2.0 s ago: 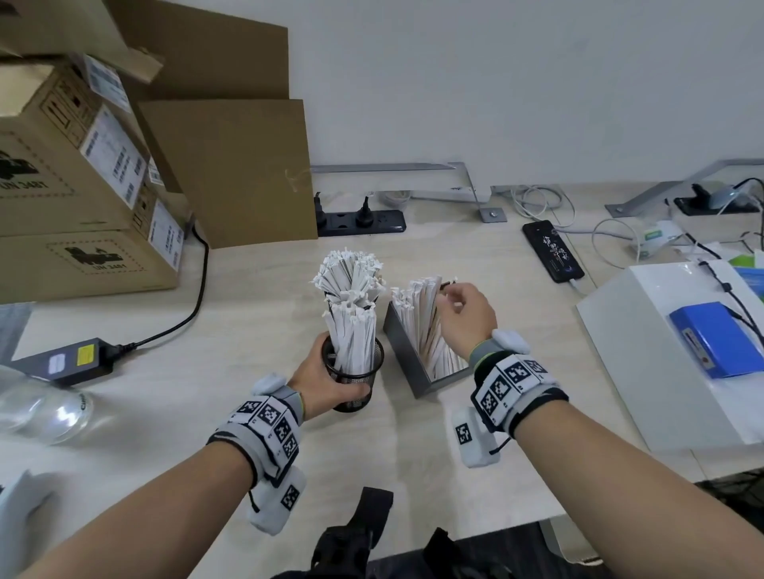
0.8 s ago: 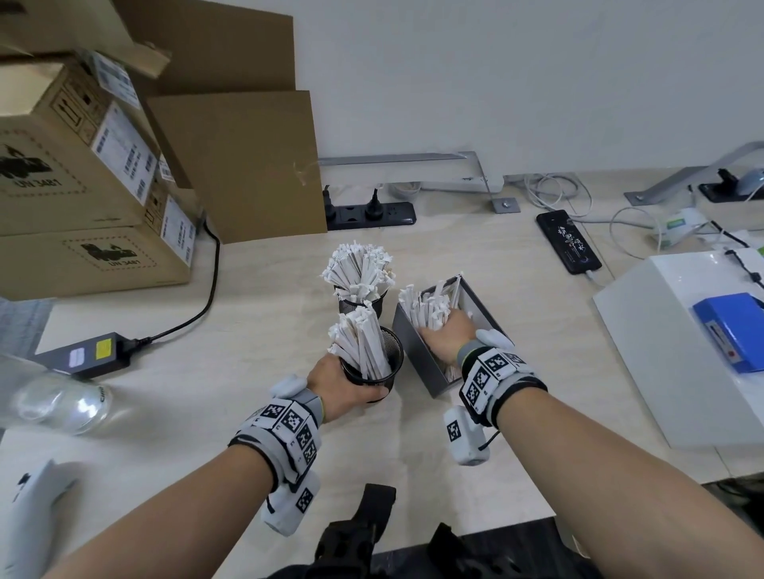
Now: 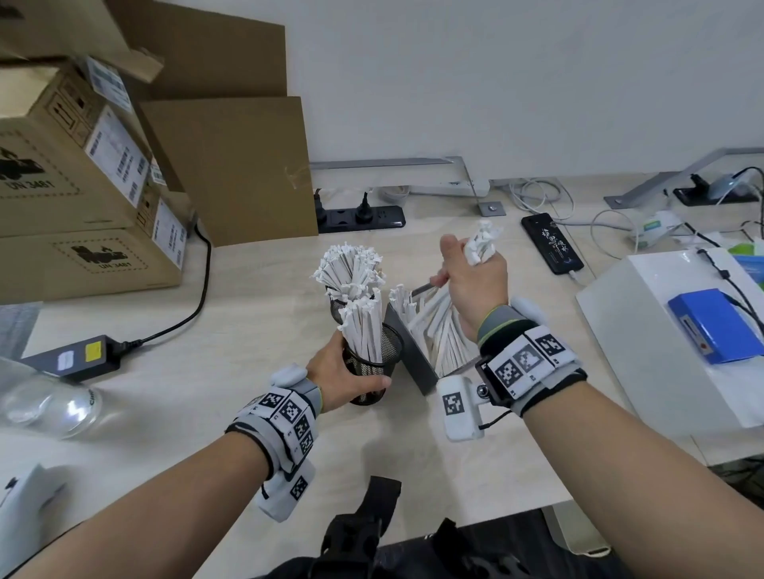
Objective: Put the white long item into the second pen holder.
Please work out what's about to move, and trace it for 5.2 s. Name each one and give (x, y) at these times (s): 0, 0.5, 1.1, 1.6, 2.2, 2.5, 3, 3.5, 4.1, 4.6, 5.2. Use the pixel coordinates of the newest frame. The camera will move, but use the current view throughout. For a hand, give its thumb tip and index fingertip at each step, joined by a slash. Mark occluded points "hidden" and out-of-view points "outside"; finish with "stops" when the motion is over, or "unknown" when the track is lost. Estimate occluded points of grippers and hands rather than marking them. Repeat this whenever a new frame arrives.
black mesh pen holder: (371, 365) (377, 370) (373, 375) (354, 369) (357, 366) (361, 366) (372, 377) (368, 378) (362, 371) (363, 368) (368, 369)
bunch of white wrapped straws: (460, 293) (397, 319) hidden hidden hidden hidden hidden hidden hidden hidden hidden
bunch of white wrapped straws: hidden hidden hidden (406, 310) (413, 316) (450, 306) (416, 276) (381, 317) hidden hidden hidden
left hand: (388, 379)/(360, 332) (394, 382)/(371, 334) (392, 388)/(372, 348) (376, 378)/(348, 340) (378, 375)/(352, 339) (380, 370)/(351, 327) (389, 375)/(371, 332) (389, 379)/(369, 333) (381, 384)/(352, 327) (380, 380)/(354, 324) (384, 380)/(360, 325)
right hand: (444, 233)/(450, 253) (376, 296)/(395, 276) (378, 310)/(385, 279) (399, 328)/(421, 300) (383, 324)/(401, 331) (435, 261)/(435, 281) (404, 224)/(404, 257) (352, 292)/(372, 253) (416, 294)/(430, 281) (403, 332)/(436, 329) (414, 334)/(424, 333)

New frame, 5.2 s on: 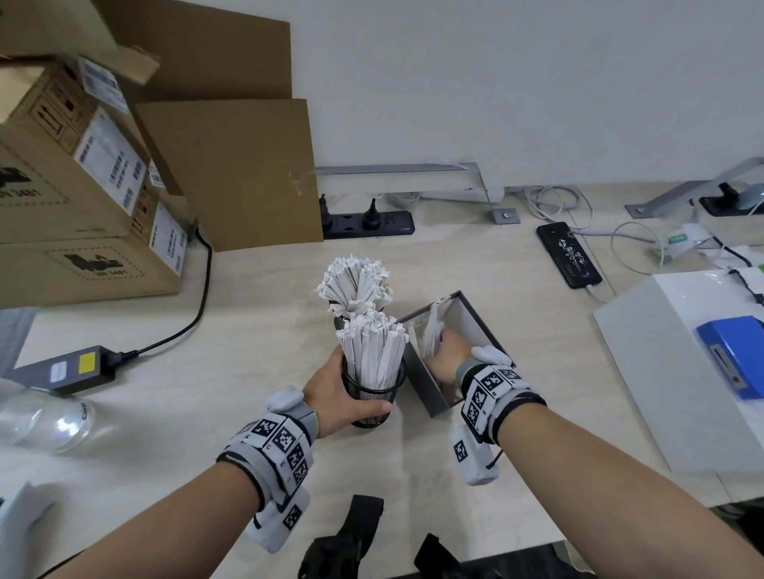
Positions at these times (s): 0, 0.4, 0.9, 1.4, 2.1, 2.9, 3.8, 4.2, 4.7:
bunch of white wrapped straws: (433, 335) (435, 335) (446, 340) (465, 335) (388, 344) hidden hidden hidden hidden
left hand: (388, 405)/(364, 343) (385, 404)/(362, 344) (388, 405)/(361, 346) (393, 405)/(365, 344) (403, 402)/(376, 340) (377, 405)/(356, 347) (373, 408)/(350, 353) stops
right hand: (421, 353)/(431, 351) (421, 352)/(423, 356) (436, 355)/(432, 348) (444, 311)/(445, 327) (372, 311)/(381, 308) (450, 312)/(453, 303) (412, 392)/(422, 383) (412, 396)/(418, 389) (394, 390)/(413, 379)

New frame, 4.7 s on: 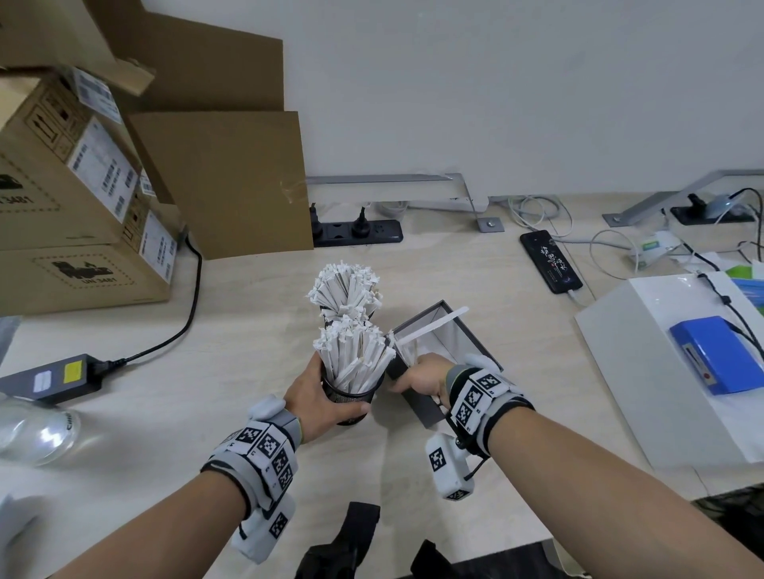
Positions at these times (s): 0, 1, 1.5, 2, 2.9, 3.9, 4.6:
black mesh pen holder: (351, 390) (350, 388) (356, 384) (345, 380) (330, 390) stops
few white wrapped straws: (423, 339) (435, 347) (440, 332) (428, 337) (361, 341) (356, 327) hidden
left hand: (367, 406)/(340, 353) (368, 401)/(342, 346) (373, 398)/(346, 345) (364, 399)/(336, 350) (331, 332)/(344, 322) (282, 393)/(288, 380) (292, 360)/(292, 345)
right hand: (385, 393)/(403, 382) (423, 348)/(428, 371) (438, 341)/(447, 364) (426, 353)/(437, 365) (362, 349)/(372, 357) (335, 305)/(337, 336) (308, 383)/(315, 324)

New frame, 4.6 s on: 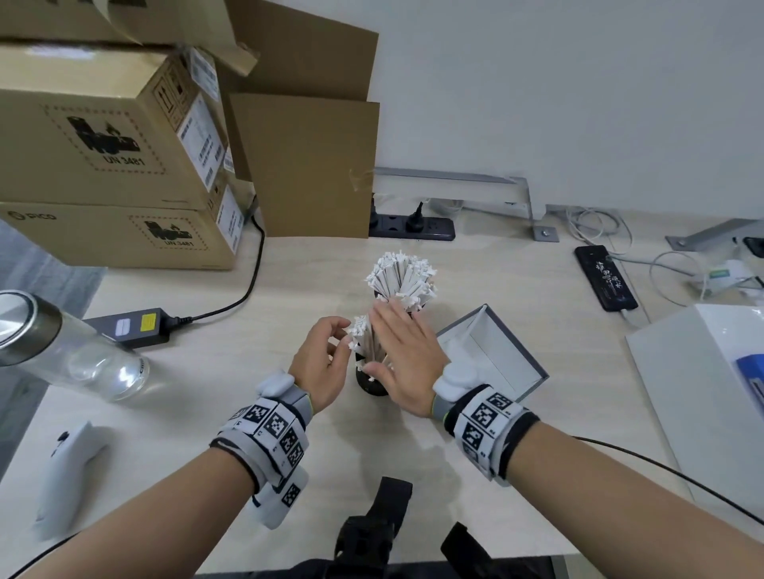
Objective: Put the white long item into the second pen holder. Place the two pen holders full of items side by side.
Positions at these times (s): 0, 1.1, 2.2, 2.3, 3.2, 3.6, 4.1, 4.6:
black mesh pen holder: (375, 372) (383, 374) (309, 333) (304, 328) (310, 273) (317, 278) stops
black mesh pen holder: (400, 307) (400, 307) (394, 311) (394, 308) (379, 273) stops
gray open box: (489, 359) (489, 359) (489, 359) (489, 359) (489, 359) (489, 359) (483, 363) (465, 290)
left hand: (347, 338)/(348, 324) (406, 383)/(376, 346) (337, 341)/(310, 302) (332, 334)/(302, 300) (339, 287)/(305, 267) (338, 318)/(318, 307) (375, 381)/(369, 351) (357, 378)/(352, 350)
right hand: (363, 360)/(373, 306) (481, 287)/(504, 264) (389, 277)/(451, 270) (376, 291)/(448, 282) (361, 263)/(417, 229) (404, 300)/(425, 251) (490, 425)/(470, 376) (460, 322)/(444, 319)

